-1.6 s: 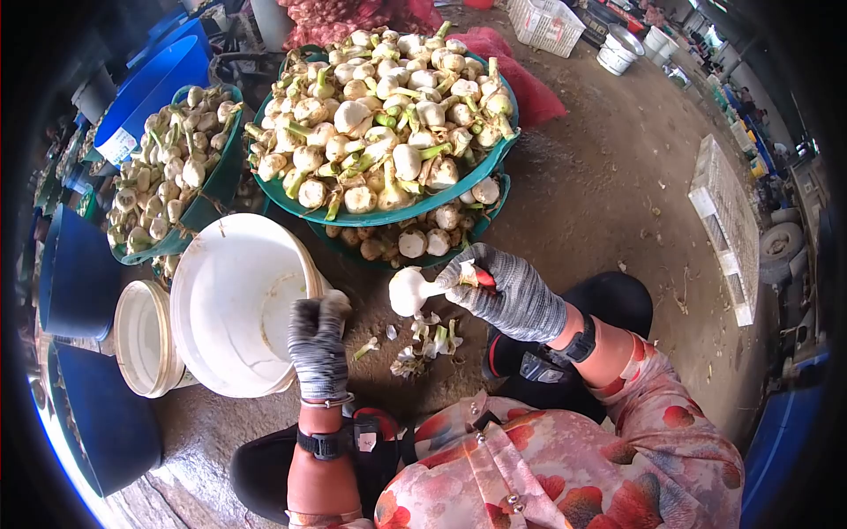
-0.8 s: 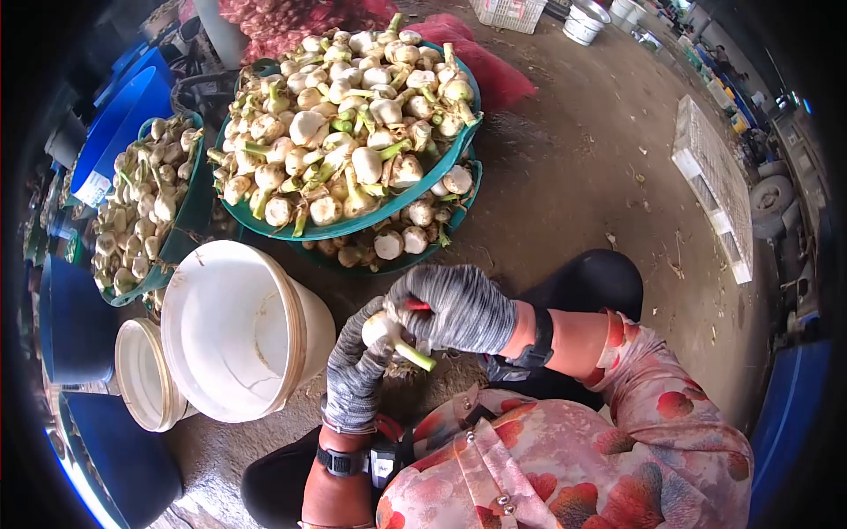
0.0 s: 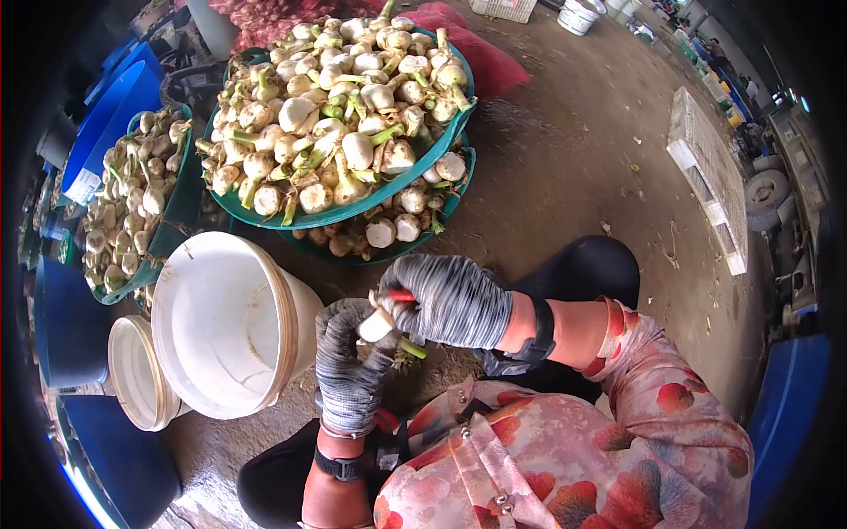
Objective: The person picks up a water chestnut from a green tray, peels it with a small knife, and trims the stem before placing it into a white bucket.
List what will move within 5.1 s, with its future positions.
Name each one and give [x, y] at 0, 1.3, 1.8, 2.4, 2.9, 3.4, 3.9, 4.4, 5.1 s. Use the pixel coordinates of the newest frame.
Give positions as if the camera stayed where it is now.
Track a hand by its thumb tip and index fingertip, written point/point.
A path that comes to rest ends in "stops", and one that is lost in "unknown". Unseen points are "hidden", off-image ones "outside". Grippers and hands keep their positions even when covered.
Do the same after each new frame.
small red-handled knife: [397, 295] hidden [397, 309] [405, 269] [386, 323] [416, 282] [393, 281] [410, 273] [398, 266]
white bulb with green stem: [376, 325] [361, 332] [364, 327] [359, 324] [365, 330] [323, 321] [139, 371] hidden hidden
white bulb with green stem: [357, 149] [357, 149] [357, 149] [357, 149] [357, 149] [357, 149] [357, 149] [357, 149] [319, 269]
left hand: [391, 336]/[369, 309] [381, 342]/[360, 316] [385, 338]/[360, 316] [372, 341]/[351, 312] [383, 341]/[362, 313] [304, 340]/[326, 304] [138, 370]/[141, 333] [353, 168]/[334, 138] [275, 264]/[323, 243]
right hand: [394, 306]/[390, 284] [373, 326]/[354, 301] [389, 319]/[383, 303] [394, 287]/[393, 274] [388, 328]/[385, 305] [421, 292]/[429, 277] [385, 291]/[393, 274] [411, 289]/[412, 265] [415, 275]/[401, 258]

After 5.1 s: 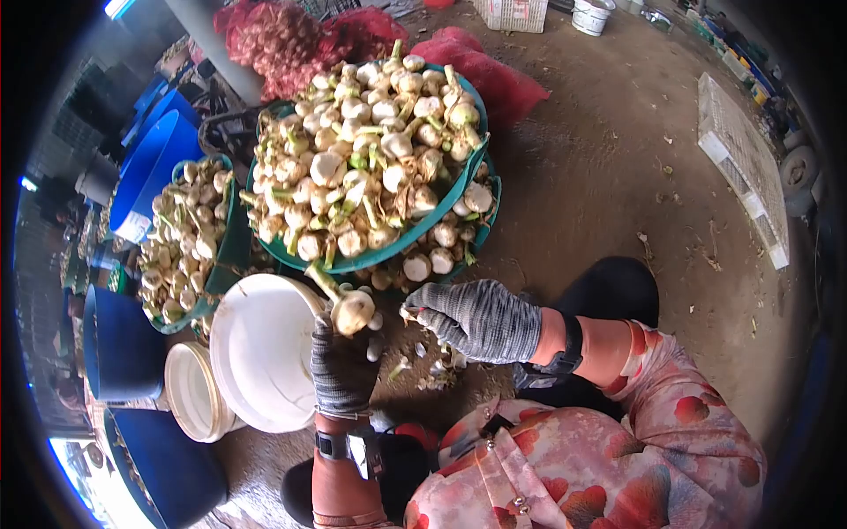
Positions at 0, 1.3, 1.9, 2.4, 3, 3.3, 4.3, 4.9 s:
small red-handled knife: [412, 309] [415, 347] [422, 342] [432, 324] [422, 320] [429, 327] [443, 298] [436, 286]
white bulb with green stem: [351, 311] [397, 383] [408, 371] [377, 385] [390, 351] [389, 338] [399, 344] [381, 333]
left hand: [313, 310]/[352, 290] [382, 366]/[394, 353] [428, 392]/[394, 344] [410, 394]/[375, 355] [362, 350]/[400, 343] [384, 348]/[371, 344] [365, 341]/[384, 333] [340, 343]/[346, 347]
right hand: [425, 317]/[416, 302] [415, 364]/[409, 343] [422, 354]/[416, 334] [426, 340]/[438, 340] [396, 346]/[396, 328] [402, 345]/[406, 327] [424, 326]/[422, 316] [413, 317]/[409, 299]

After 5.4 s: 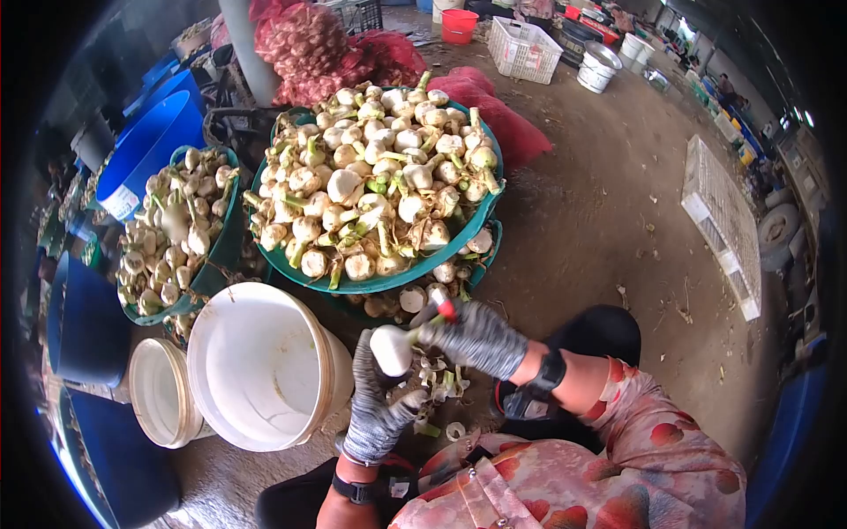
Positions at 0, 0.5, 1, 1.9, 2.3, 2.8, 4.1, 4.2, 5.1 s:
small red-handled knife: [445, 307] [458, 330] [476, 313] [442, 351] [430, 364] [435, 376] [454, 354] [450, 370] [483, 357]
white bulb with green stem: [392, 349] [302, 347] hidden hidden hidden hidden hidden hidden hidden
white bulb with green stem: [433, 234] [433, 234] [433, 232] [397, 385] [394, 387] [404, 392] [418, 354] [421, 354] [430, 353]
left hand: [423, 396]/[377, 338] [364, 287]/[362, 268] [428, 237]/[431, 213] [388, 379]/[397, 365] [399, 392]/[394, 366] [429, 410]/[400, 360] [417, 376]/[400, 365] [413, 372]/[402, 364] [412, 393]/[404, 370]
right hand: [424, 329]/[418, 326] [441, 339]/[431, 338] [459, 326]/[444, 321] [441, 383]/[436, 376] [417, 378]/[420, 366] [424, 387]/[428, 370] [423, 364]/[430, 346] [419, 380]/[427, 359] [447, 369]/[456, 350]

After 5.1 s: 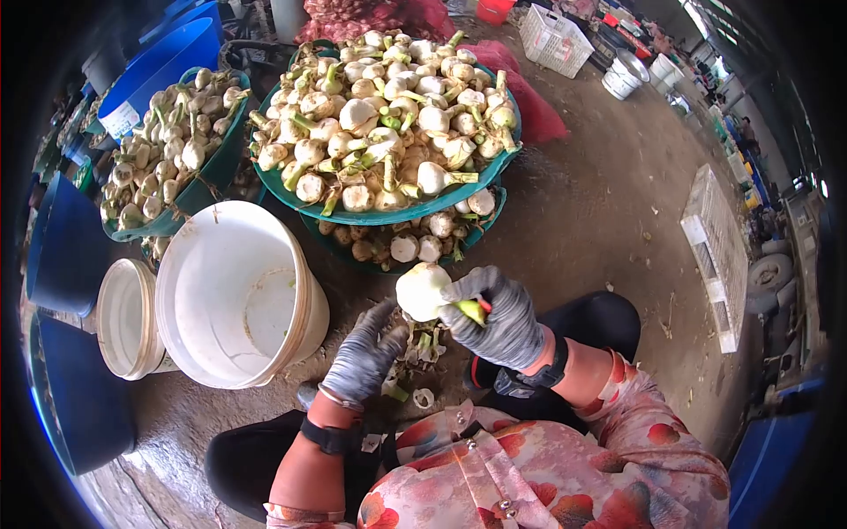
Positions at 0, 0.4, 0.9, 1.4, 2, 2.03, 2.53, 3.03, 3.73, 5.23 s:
small red-handled knife: [483, 304] [459, 293] [449, 275] [439, 289] [460, 285] [454, 287] [423, 311] [439, 309] [444, 298] hidden
white bulb with green stem: [425, 292] [384, 311] [374, 324] [374, 327] [354, 312] [356, 312] [348, 321] [324, 311] [221, 288] [259, 336]
white bulb with green stem: [431, 177] [431, 177] [431, 177] [431, 177] [431, 177] [431, 177] [431, 177] [431, 177] [431, 177] [370, 343]
left hand: [391, 342]/[386, 316] [405, 323]/[393, 290] [415, 334]/[401, 298] [418, 336]/[403, 299] [379, 324]/[377, 289] [383, 326]/[379, 290] [404, 336]/[388, 299] [333, 331]/[358, 305] [258, 287]/[300, 258] [343, 310]/[371, 323]
right hand: [442, 313]/[455, 291] [441, 305]/[429, 278] [438, 278]/[446, 272] [428, 297]/[435, 286] [444, 288]/[460, 283] [441, 291]/[454, 284] [428, 315]/[428, 302] [448, 312]/[453, 304] [427, 298]/[432, 295] [421, 345]/[402, 328]

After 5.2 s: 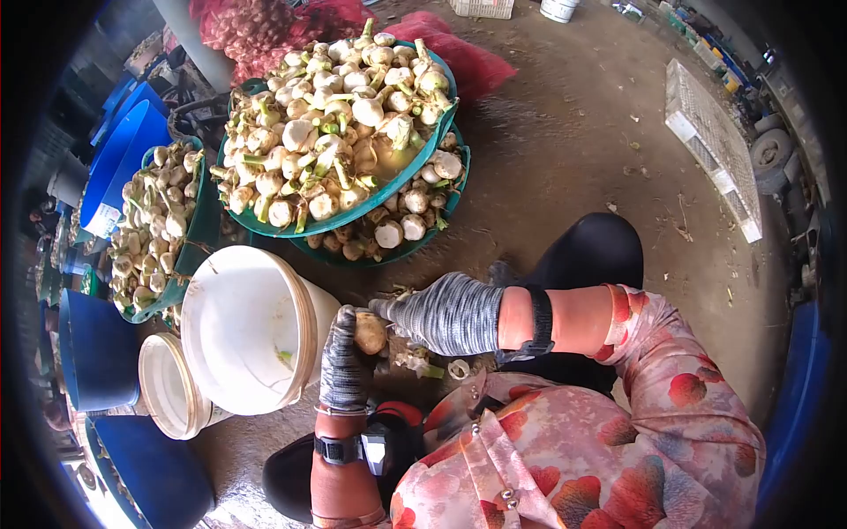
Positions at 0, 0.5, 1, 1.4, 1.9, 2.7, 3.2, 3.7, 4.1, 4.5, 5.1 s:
small red-handled knife: hidden hidden [410, 276] [406, 287] [402, 300] [407, 266] [418, 341] [401, 267] [405, 313] [413, 316] [420, 300]
white bulb with green stem: [368, 332] [378, 356] [363, 371] [366, 360] [373, 329] [389, 320] [343, 301] [375, 301] [378, 287] [383, 285] [373, 297]
left hand: [332, 310]/[365, 313] [354, 327]/[376, 330] [351, 361]/[359, 347] [364, 348]/[364, 334] [381, 328]/[373, 305] [402, 326]/[381, 289] [314, 305]/[342, 276] [342, 295]/[360, 289] [360, 300]/[349, 290] [371, 308]/[358, 297] [374, 315]/[366, 278]
right hand: [406, 320]/[386, 310] [418, 321]/[414, 310] [399, 301]/[407, 272] [407, 345]/[407, 333] [394, 319]/[397, 303] [394, 289]/[410, 284] [426, 343]/[428, 334] [375, 295]/[373, 275] [382, 325]/[376, 300] [395, 325]/[381, 304] [395, 321]/[383, 291]

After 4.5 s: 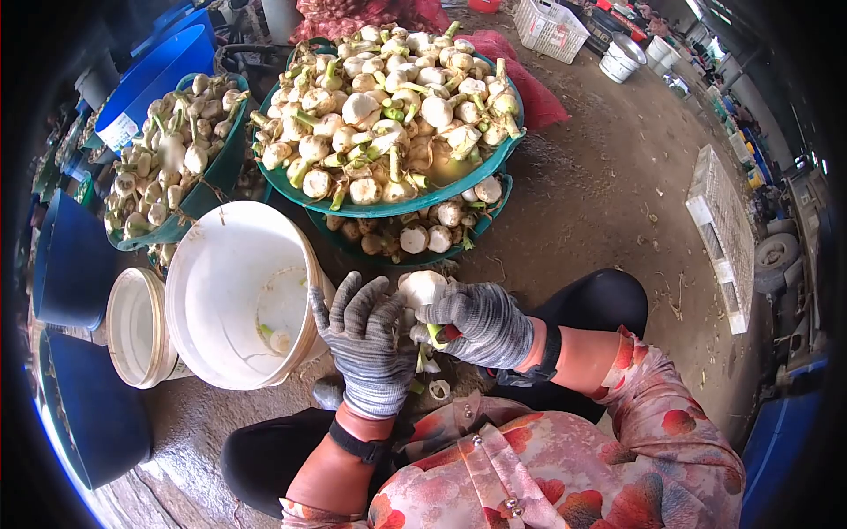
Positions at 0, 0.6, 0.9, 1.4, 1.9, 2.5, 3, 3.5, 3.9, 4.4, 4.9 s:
small red-handled knife: [449, 332] [465, 318] [467, 283] [442, 286] [457, 296] [452, 311] [448, 321] [464, 302] [492, 287] [526, 232] [438, 289]
white bulb with green stem: [422, 292] [410, 302] [400, 299] [417, 308] [416, 308] [408, 304] [413, 328] [401, 298] hidden hidden hidden
brownish bulb with stem: hidden hidden hidden hidden hidden hidden hidden hidden hidden [413, 136] [406, 309]
left hand: [405, 313]/[399, 298] [414, 322]/[405, 280] [412, 317]/[395, 279] [430, 330]/[415, 289] [427, 331]/[411, 285] [431, 329]/[394, 266] [352, 290]/[341, 270] [433, 312]/[401, 261] [447, 159]/[425, 141] [401, 125]/[406, 125] [387, 294]/[401, 283]
right hand: [424, 337]/[421, 312] [431, 333]/[431, 300] [445, 290]/[430, 263] [436, 297]/[440, 282] [440, 303]/[436, 276] [432, 326]/[433, 327] [443, 335]/[444, 313] [454, 318]/[458, 300] [483, 293]/[487, 285] [506, 234]/[504, 211] [423, 304]/[420, 277]

